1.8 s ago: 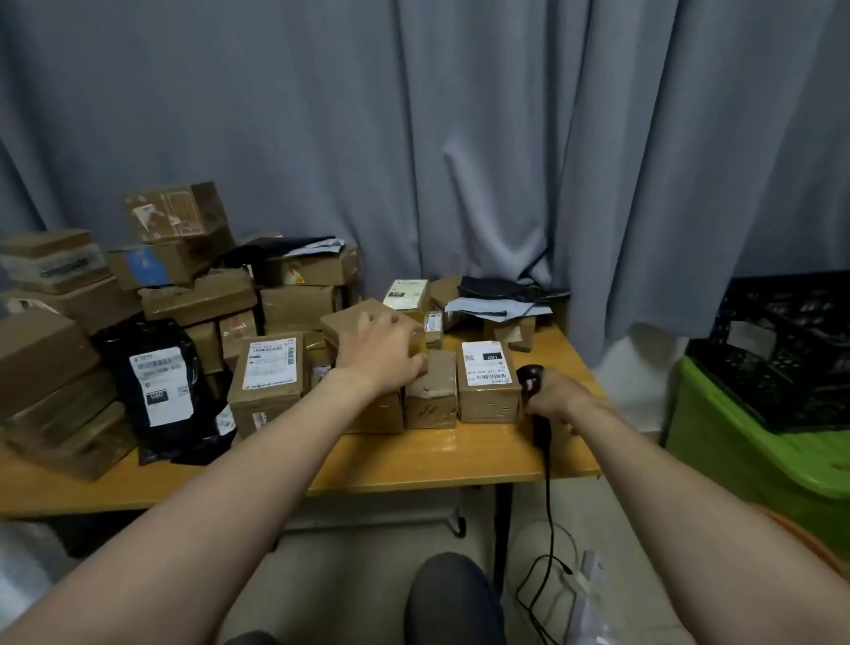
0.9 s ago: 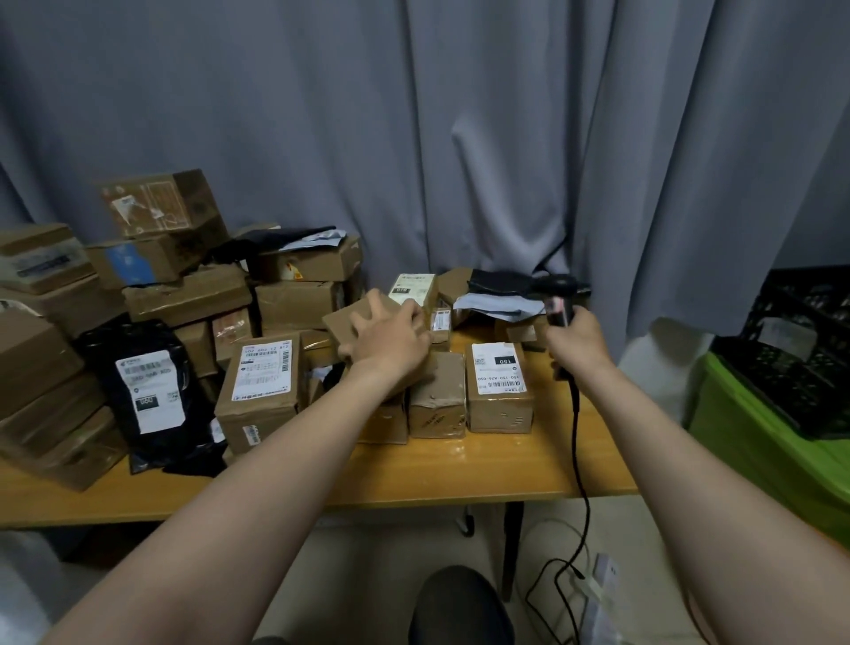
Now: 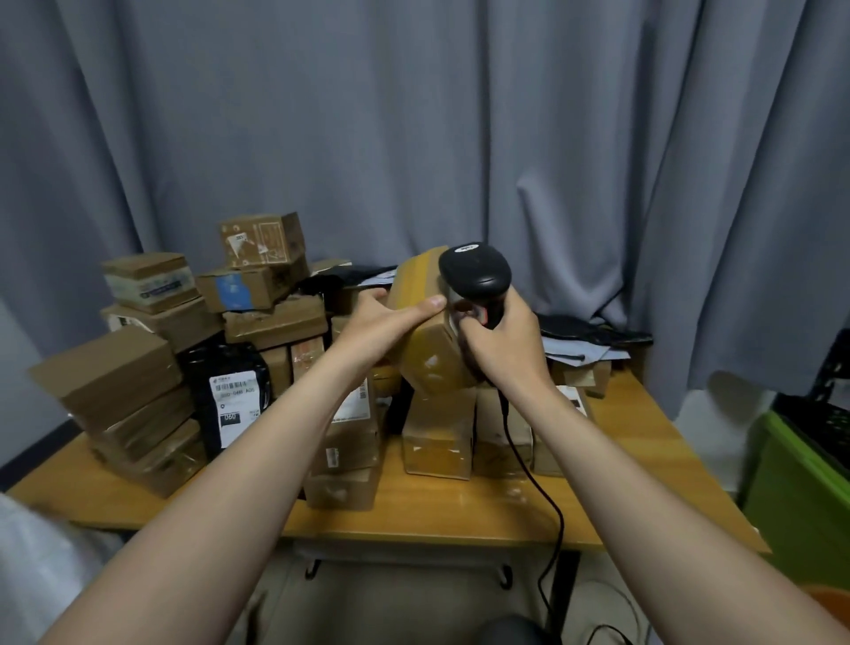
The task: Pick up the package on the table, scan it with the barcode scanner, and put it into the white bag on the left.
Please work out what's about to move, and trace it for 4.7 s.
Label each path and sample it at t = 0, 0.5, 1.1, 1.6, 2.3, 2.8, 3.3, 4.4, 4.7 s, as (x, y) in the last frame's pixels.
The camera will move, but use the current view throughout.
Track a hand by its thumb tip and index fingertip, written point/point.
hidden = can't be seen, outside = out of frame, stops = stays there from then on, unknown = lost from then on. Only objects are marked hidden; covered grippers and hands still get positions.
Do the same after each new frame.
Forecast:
black corded barcode scanner: (481, 293) (484, 288) (462, 334) (461, 333) (372, 351) (215, 440) (149, 512) (226, 435) (342, 376)
cardboard box with yellow tape stripe: (430, 319) (389, 308) (340, 296) (344, 296) (243, 346) (29, 548) outside hidden hidden
left hand: (442, 296)/(388, 288) (386, 329)/(368, 315) (348, 320)/(296, 295) (349, 323)/(297, 295) (244, 382)/(174, 327) (15, 603)/outside outside (102, 610)/(100, 570) (271, 477)/(249, 436)
right hand: (460, 313)/(466, 292) (458, 296)/(460, 302) (433, 343)/(443, 349) (431, 342)/(441, 347) (342, 364)/(354, 371) (186, 463)/(204, 460) (123, 537)/(139, 532) (201, 457)/(210, 455) (315, 389)/(322, 388)

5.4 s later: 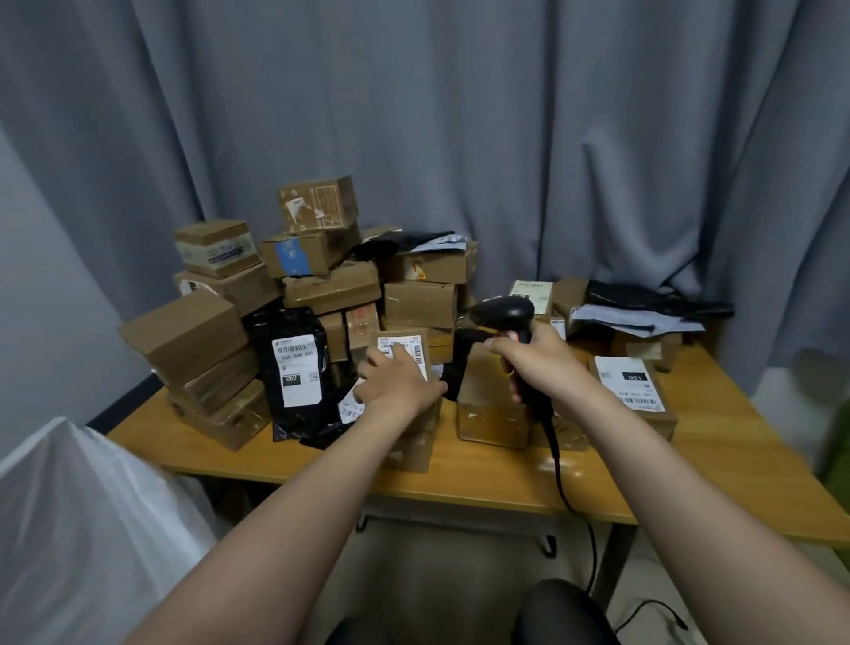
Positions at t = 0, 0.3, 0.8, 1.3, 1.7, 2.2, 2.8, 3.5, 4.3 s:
black corded barcode scanner: (513, 330) (506, 330) (505, 303) (514, 299) (494, 303) (473, 311) (473, 307) (467, 309) (303, 403)
brown box with large white label: (404, 366) (409, 344) (435, 318) (443, 310) (385, 301) (379, 302) (378, 303) (369, 310) (201, 457)
left hand: (448, 382)/(391, 345) (444, 365)/(390, 322) (439, 319)/(415, 313) (429, 353)/(397, 307) (399, 337)/(341, 302) (389, 338)/(332, 301) (387, 340)/(330, 302) (380, 349)/(321, 309) (207, 509)/(132, 448)
right hand: (486, 340)/(495, 340) (479, 339)/(485, 333) (477, 308)/(486, 295) (481, 304)/(492, 293) (463, 307)/(470, 332) (440, 318)/(455, 347) (441, 314)/(453, 339) (436, 317)/(447, 343) (275, 421)/(282, 410)

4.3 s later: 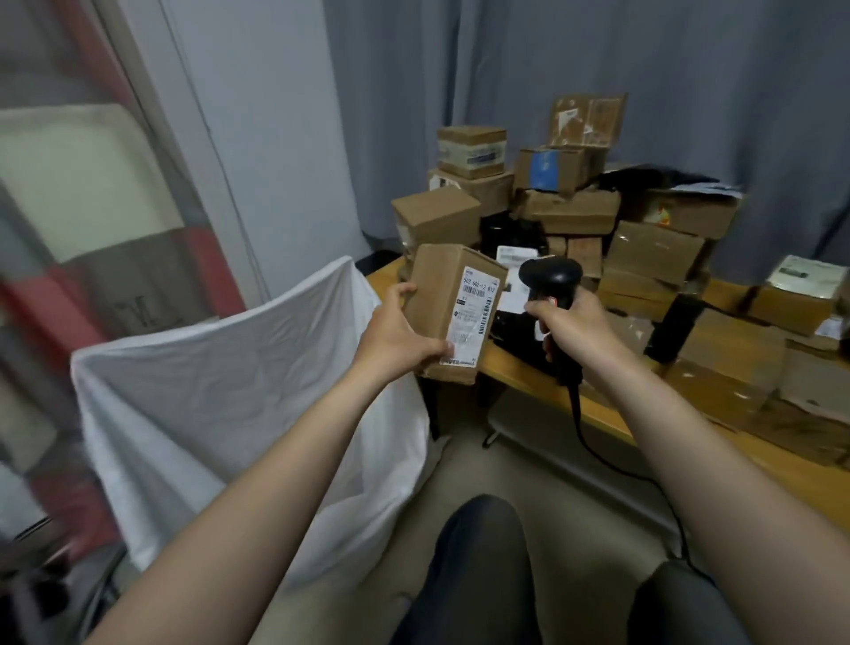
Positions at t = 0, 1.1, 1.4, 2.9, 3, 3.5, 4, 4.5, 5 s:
black corded barcode scanner: (555, 294) (551, 304) (663, 277) outside outside outside (834, 253) outside (836, 252)
cardboard box wrapped in yellow tape: (725, 367) (725, 367) (725, 367) (766, 314) (783, 284) (788, 224) (756, 234) (693, 219) (665, 231)
left hand: (459, 349)/(414, 287) (395, 399)/(378, 365) (505, 351)/(485, 318) (776, 304)/(723, 296) (766, 265)/(726, 271) (721, 228)/(723, 227) (756, 241)/(709, 270) (685, 263)/(619, 208) (662, 274)/(599, 223)
right hand: (527, 301)/(533, 295) (526, 311)/(531, 314) (628, 285)/(638, 287) outside outside (823, 256)/(844, 250) (782, 285)/(819, 245) (810, 235)/(819, 264) (780, 254)/(789, 280)

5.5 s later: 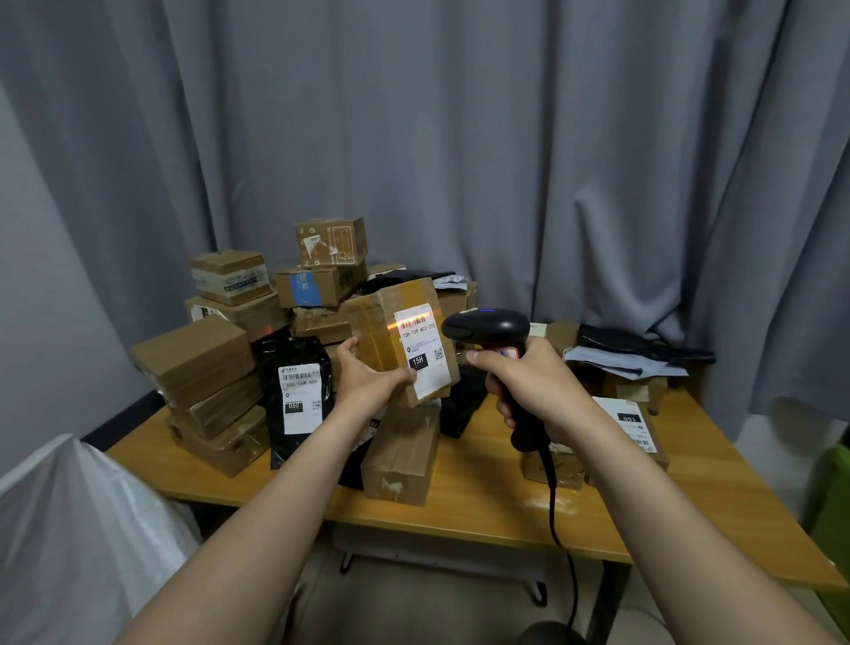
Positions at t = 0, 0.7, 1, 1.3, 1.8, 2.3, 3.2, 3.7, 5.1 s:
black corded barcode scanner: (501, 347) (492, 347) (440, 370) (382, 396) (302, 447) (305, 448) (492, 400) (528, 407) (512, 357)
cardboard box wrapped in yellow tape: (404, 340) (390, 354) (336, 397) (233, 474) (58, 643) outside stops
flat brown box with pale label: (401, 453) (401, 453) (401, 453) (401, 453) (401, 453) (401, 453) (401, 453) (422, 443) (421, 340)
left hand: (413, 374)/(356, 338) (400, 386)/(344, 342) (348, 427)/(294, 367) (254, 507)/(196, 434) outside/(40, 608) outside (409, 457)/(385, 425) (442, 459)/(414, 423) (420, 386)/(396, 357)
right hand: (471, 354)/(478, 369) (464, 358)/(472, 361) (408, 381)/(420, 370) (355, 415)/(365, 397) (268, 473)/(291, 450) (274, 472)/(294, 454) (468, 410)/(475, 399) (506, 416)/(511, 409) (483, 356)/(493, 382)

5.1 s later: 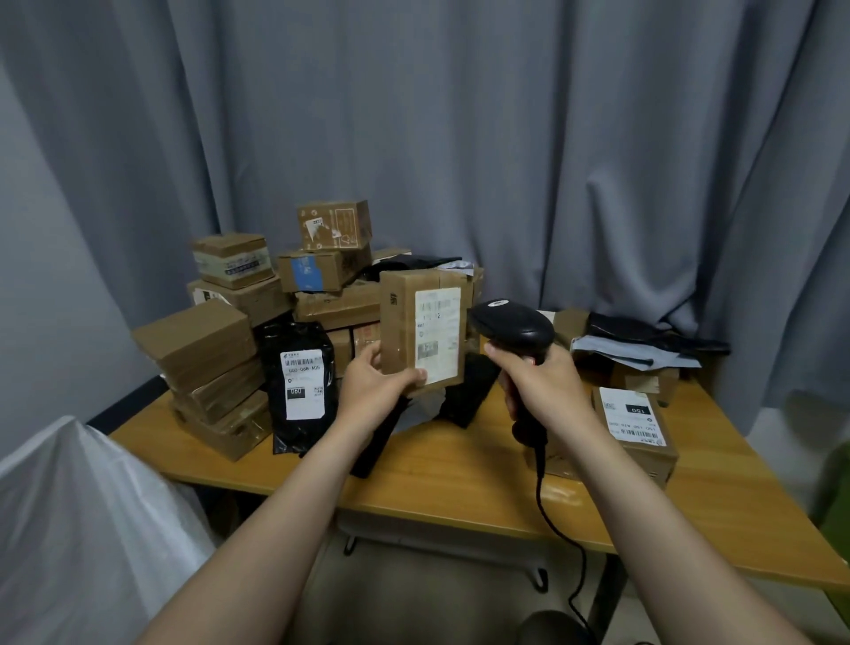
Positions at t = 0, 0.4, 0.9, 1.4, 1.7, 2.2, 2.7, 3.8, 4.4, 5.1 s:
black corded barcode scanner: (518, 346) (505, 342) (505, 342) (505, 343) (498, 347) (418, 385) (328, 439) (349, 434) (555, 396) (617, 398)
flat brown box with pale label: (424, 327) (410, 331) (411, 332) (409, 333) (404, 336) (313, 400) (148, 539) hidden hidden hidden
small brown box with cream label: (555, 457) (555, 457) (555, 457) (555, 457) (555, 457) (555, 457) (555, 457) (555, 457) (555, 457) (568, 423)
left hand: (423, 374)/(398, 344) (414, 375)/(392, 352) (416, 374)/(390, 349) (414, 378)/(388, 352) (407, 381)/(380, 355) (321, 444)/(288, 415) (143, 591)/(113, 560) (176, 577)/(156, 546) (468, 468)/(455, 426) (589, 445)/(580, 424)
right hand: (487, 345)/(497, 372) (471, 346)/(484, 371) (471, 346)/(480, 367) (471, 347)/(477, 366) (466, 350)/(479, 378) (394, 400)/(402, 401) (303, 454)/(314, 460) (328, 453)/(337, 455) (527, 402)/(534, 402) (594, 401)/(598, 401)

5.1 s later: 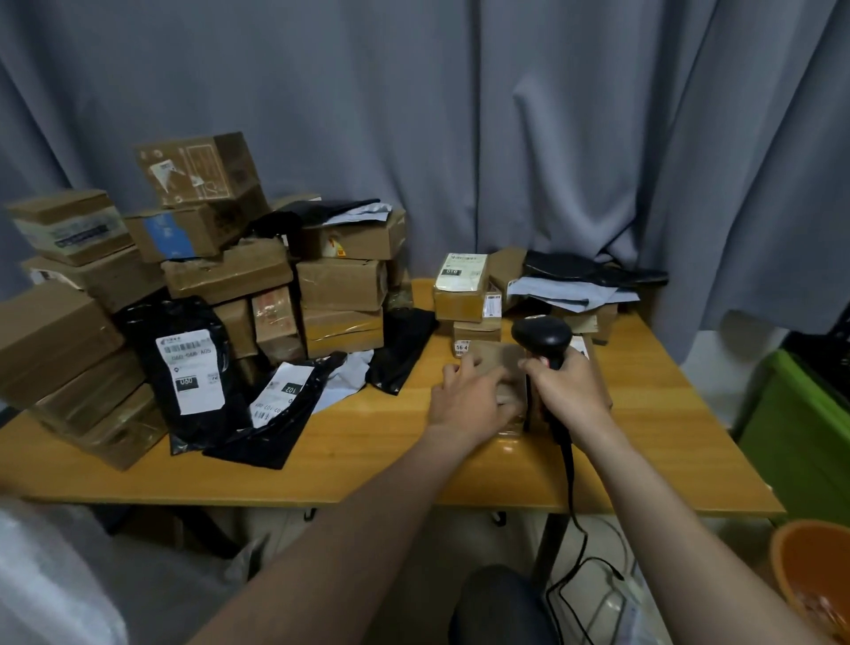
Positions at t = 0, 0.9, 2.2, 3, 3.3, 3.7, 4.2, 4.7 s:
black corded barcode scanner: (546, 351) (487, 336) (454, 308) (387, 320) (373, 337) (370, 337) (369, 340) (302, 379)
small brown box with cream label: (497, 383) (396, 347) (339, 373) (254, 349) (247, 352) (241, 350) (240, 352) (97, 451)
left hand: (520, 404)/(511, 380) (371, 346)/(390, 343) (342, 356)/(320, 348) (308, 363)/(299, 355) (304, 363)/(295, 356) (298, 361)/(286, 356) (296, 366)/(288, 359) (184, 451)/(120, 429)
right hand: (522, 358)/(526, 356) (455, 341)/(463, 329) (408, 326)/(429, 309) (354, 331)/(367, 364) (340, 350)/(351, 378) (334, 349)/(349, 379) (333, 352)/(347, 381) (277, 401)/(285, 415)

